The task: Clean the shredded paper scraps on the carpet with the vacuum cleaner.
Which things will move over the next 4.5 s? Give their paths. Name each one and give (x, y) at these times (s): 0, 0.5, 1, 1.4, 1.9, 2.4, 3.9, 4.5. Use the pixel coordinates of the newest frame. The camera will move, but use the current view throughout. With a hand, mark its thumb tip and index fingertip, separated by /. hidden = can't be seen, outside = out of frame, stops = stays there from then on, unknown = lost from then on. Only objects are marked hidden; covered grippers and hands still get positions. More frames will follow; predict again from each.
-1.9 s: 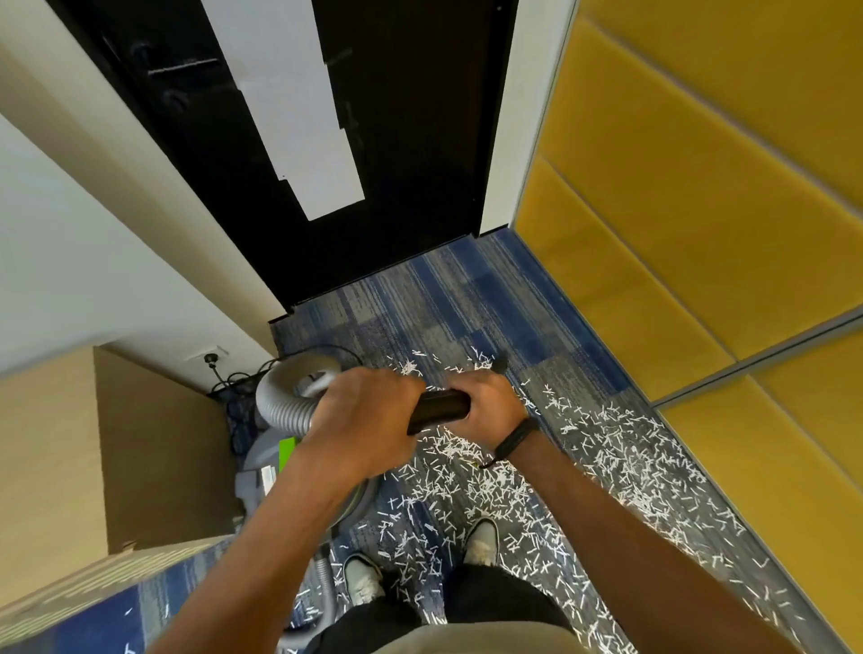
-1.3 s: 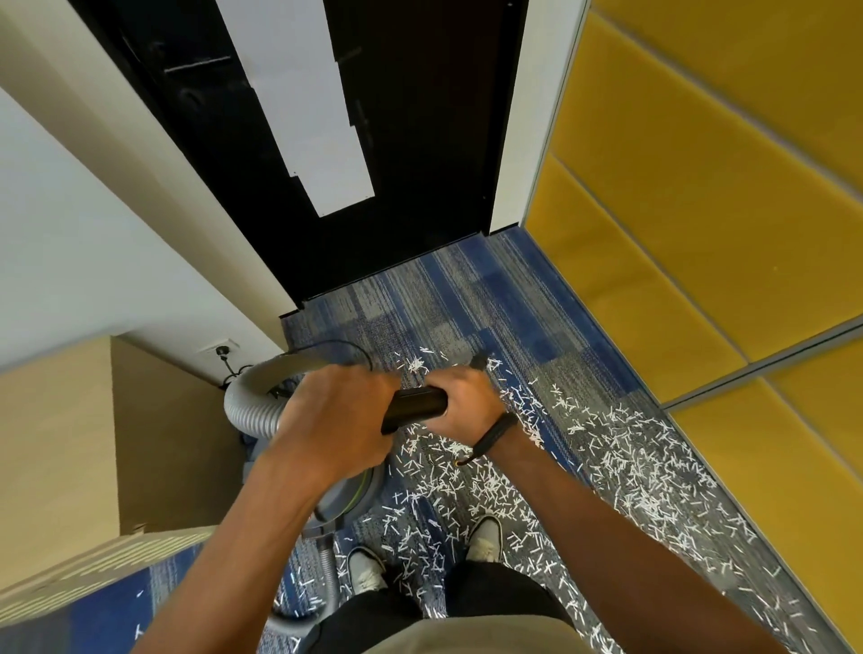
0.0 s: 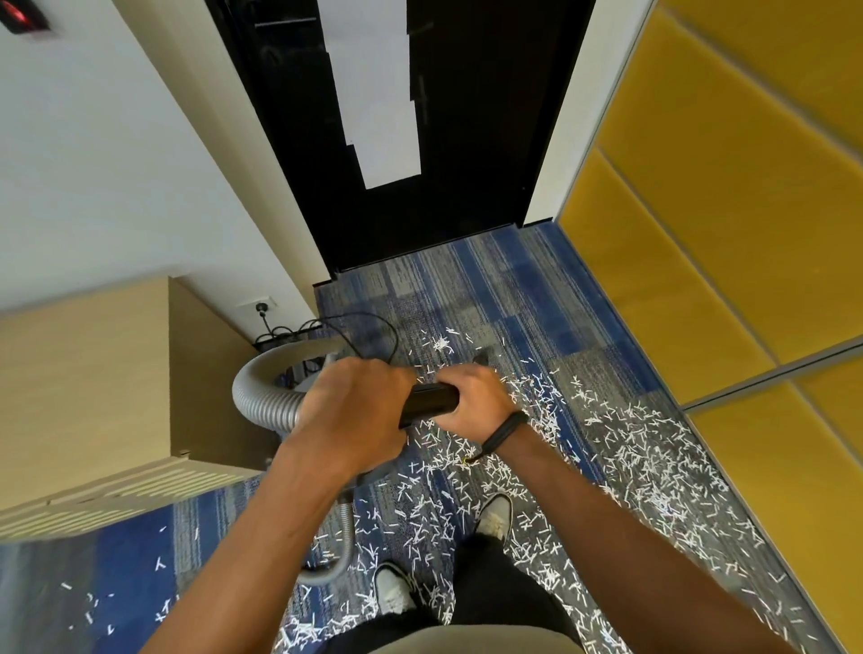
black vacuum wand with grey hose: (430, 401) (455, 401) (443, 393) (412, 386) (373, 391) (351, 410) (329, 464) (366, 444)
left hand: (406, 404)/(412, 380) (428, 406)/(435, 384) (420, 398)/(427, 374) (384, 391)/(389, 369) (347, 395)/(350, 370) (323, 414)/(327, 384) (283, 487)/(288, 450) (354, 456)/(350, 423)
right hand: (432, 405)/(438, 397) (457, 403)/(464, 398) (444, 395)/(452, 389) (417, 386)/(421, 382) (378, 390)/(383, 386) (356, 407)/(360, 400) (344, 455)/(343, 451) (351, 468)/(356, 435)

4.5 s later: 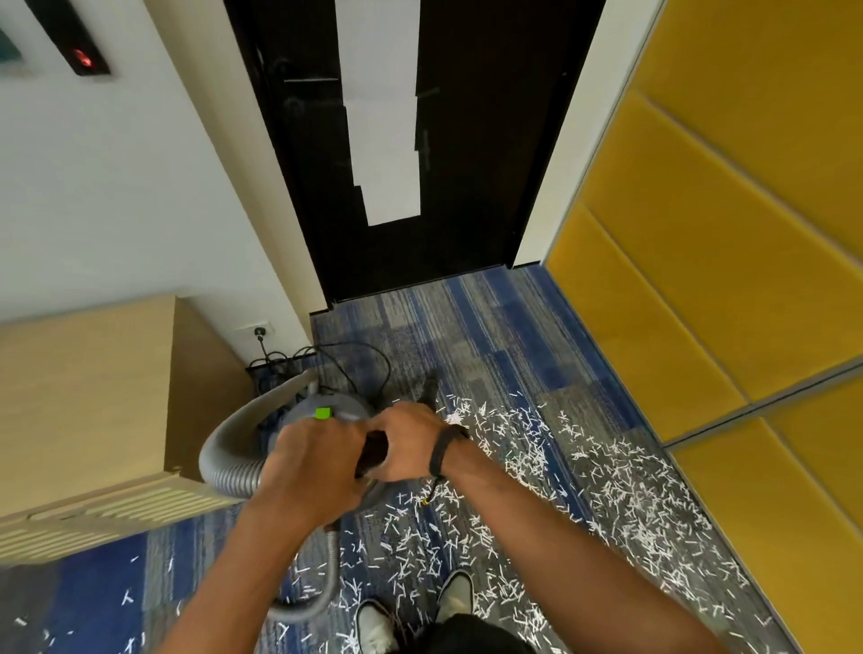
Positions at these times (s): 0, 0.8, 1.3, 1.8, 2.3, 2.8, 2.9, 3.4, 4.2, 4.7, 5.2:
black vacuum wand with grey hose: (374, 449) (371, 494) (295, 532) (259, 579) (267, 576) (264, 528) (277, 522) (295, 529) (301, 510) (317, 515) (283, 544)
left hand: (365, 455)/(361, 426) (351, 500)/(356, 470) (276, 539)/(283, 506) (232, 592)/(248, 552) (245, 601)/(267, 557) (222, 565)/(237, 523) (235, 551)/(249, 511) (261, 559)/(263, 512) (259, 531)/(261, 491) (280, 544)/(284, 492) (240, 567)/(252, 521)
right hand: (358, 473)/(362, 443) (354, 512)/(363, 487) (280, 551)/(295, 527) (231, 596)/(262, 563) (252, 595)/(274, 560) (281, 530)/(304, 521) (290, 524)/(310, 517) (301, 530)/(320, 526) (316, 510)/(322, 507) (322, 517)/(340, 515) (293, 542)/(301, 543)

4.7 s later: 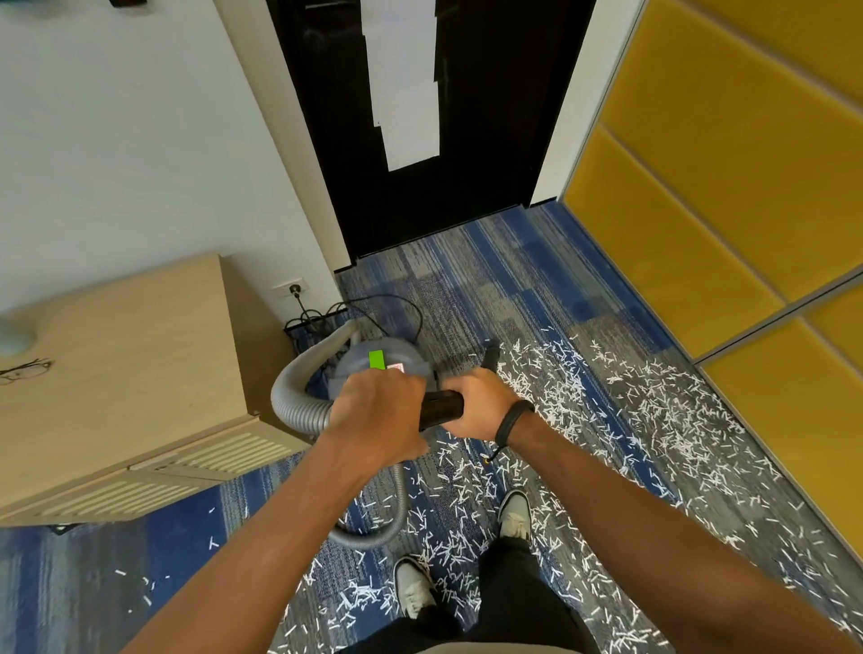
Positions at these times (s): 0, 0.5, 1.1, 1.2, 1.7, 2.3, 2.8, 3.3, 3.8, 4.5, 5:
black vacuum wand with grey hose: (441, 407) (422, 428) (429, 446) (428, 440) (438, 445) (430, 463) (483, 450) (487, 446) (510, 422) (565, 400) (589, 360)
left hand: (422, 426)/(414, 385) (402, 440)/(400, 406) (409, 460)/(407, 422) (412, 458)/(403, 419) (421, 461)/(418, 425) (410, 487)/(412, 451) (467, 471)/(463, 435) (465, 458)/(464, 428) (495, 434)/(493, 403) (555, 409)/(549, 382) (594, 364)/(584, 340)
right hand: (439, 412)/(453, 411) (421, 434)/(431, 432) (427, 448)/(436, 446) (424, 444)/(432, 440) (437, 447)/(446, 446) (427, 467)/(449, 464) (476, 453)/(487, 450) (482, 452)/(493, 446) (510, 429)/(519, 427) (556, 409)/(568, 408) (574, 374)/(579, 368)

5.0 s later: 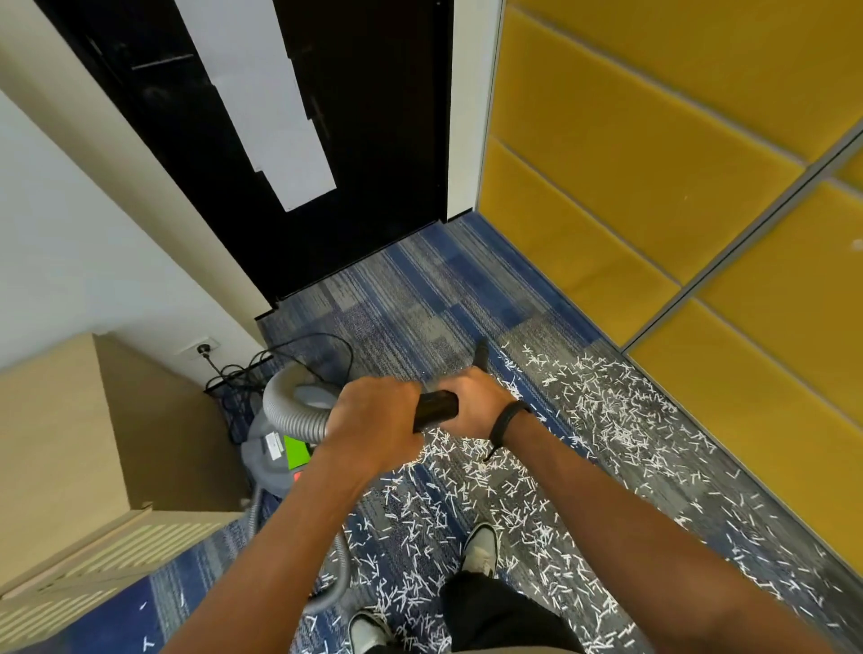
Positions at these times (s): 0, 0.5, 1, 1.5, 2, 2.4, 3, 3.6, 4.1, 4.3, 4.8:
black vacuum wand with grey hose: (437, 407) (463, 406) (456, 427) (423, 447) (358, 466) (307, 496) (361, 525) (388, 502) (416, 491) (433, 482) (462, 440)
left hand: (425, 419)/(416, 393) (450, 418)/(447, 388) (444, 437)/(440, 407) (407, 464)/(406, 429) (336, 484)/(332, 449) (281, 520)/(280, 473) (331, 547)/(331, 513) (362, 522)/(366, 488) (398, 510)/(395, 475) (416, 499)/(419, 463) (450, 453)/(450, 419)
right hand: (435, 420)/(440, 412) (467, 413)/(470, 408) (457, 434)/(467, 429) (427, 452)/(438, 448) (363, 467)/(378, 463) (317, 492)/(329, 489) (373, 525)/(385, 518) (394, 499)/(408, 502) (421, 491)/(431, 491) (434, 482)/(446, 482) (461, 445)/(472, 442)

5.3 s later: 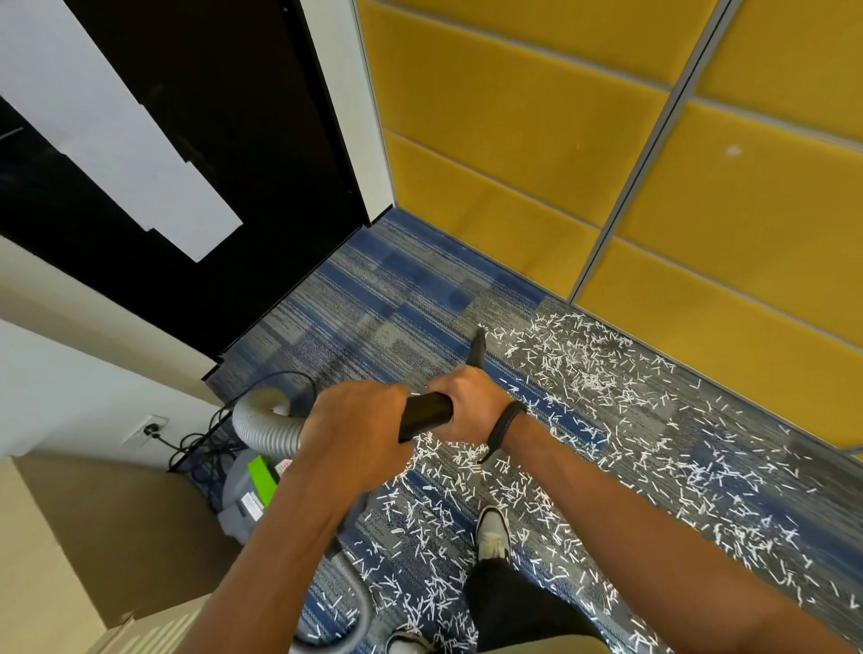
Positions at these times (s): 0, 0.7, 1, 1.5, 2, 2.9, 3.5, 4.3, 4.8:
black vacuum wand with grey hose: (426, 413) (473, 389) (460, 389) (459, 420) (469, 459) (519, 409) (582, 411) (564, 380) (607, 371)
left hand: (417, 424)/(407, 394) (469, 396)/(462, 367) (462, 396)/(452, 368) (449, 434)/(442, 404) (457, 481)/(451, 443) (521, 427)/(509, 398) (587, 425)/(577, 394) (572, 393)/(561, 366) (610, 384)/(606, 363)
right hand: (423, 416)/(435, 411) (472, 397)/(480, 391) (454, 398)/(465, 390) (455, 425)/(469, 420) (470, 465)/(478, 459) (513, 415)/(528, 408) (575, 418)/(585, 414) (557, 388)/(564, 383) (599, 380)/(612, 372)

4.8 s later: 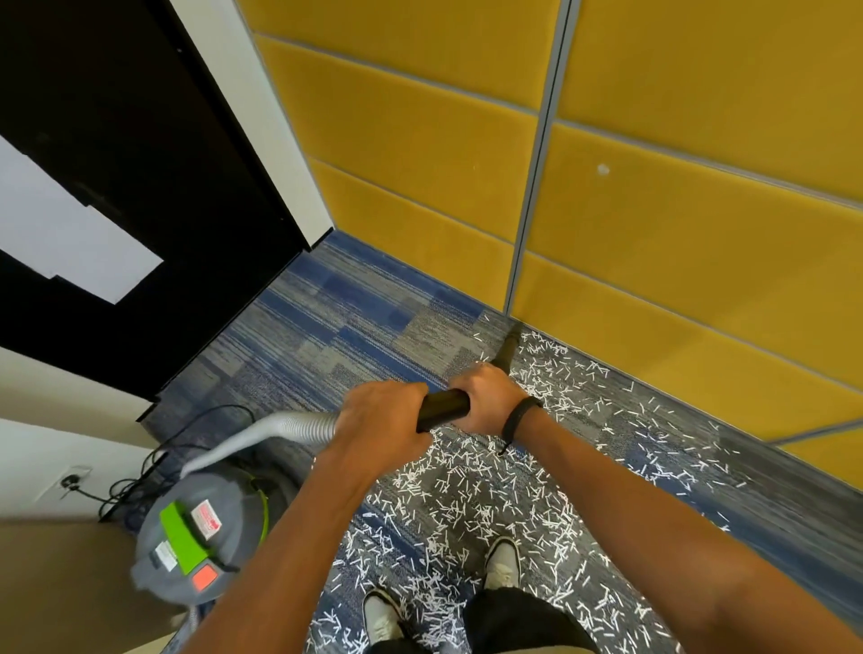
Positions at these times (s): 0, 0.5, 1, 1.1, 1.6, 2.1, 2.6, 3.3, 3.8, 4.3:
black vacuum wand with grey hose: (444, 407) (441, 398) (427, 394) (423, 398) (444, 411) (469, 415) (485, 407) (466, 423) (418, 445) (368, 516)
left hand: (432, 424)/(430, 403) (432, 411)/(429, 392) (414, 408)/(412, 387) (412, 412)/(408, 392) (434, 427)/(428, 405) (458, 431)/(453, 407) (477, 423)/(473, 398) (456, 440)/(454, 414) (411, 466)/(404, 436) (347, 552)/(341, 513)
right hand: (449, 414)/(457, 406) (444, 402)/(455, 399) (430, 399)/(436, 396) (428, 404)/(434, 399) (446, 416)/(457, 412) (472, 422)/(481, 418) (489, 415)/(498, 412) (472, 430)/(483, 425) (425, 451)/(436, 443) (376, 520)/(392, 507)

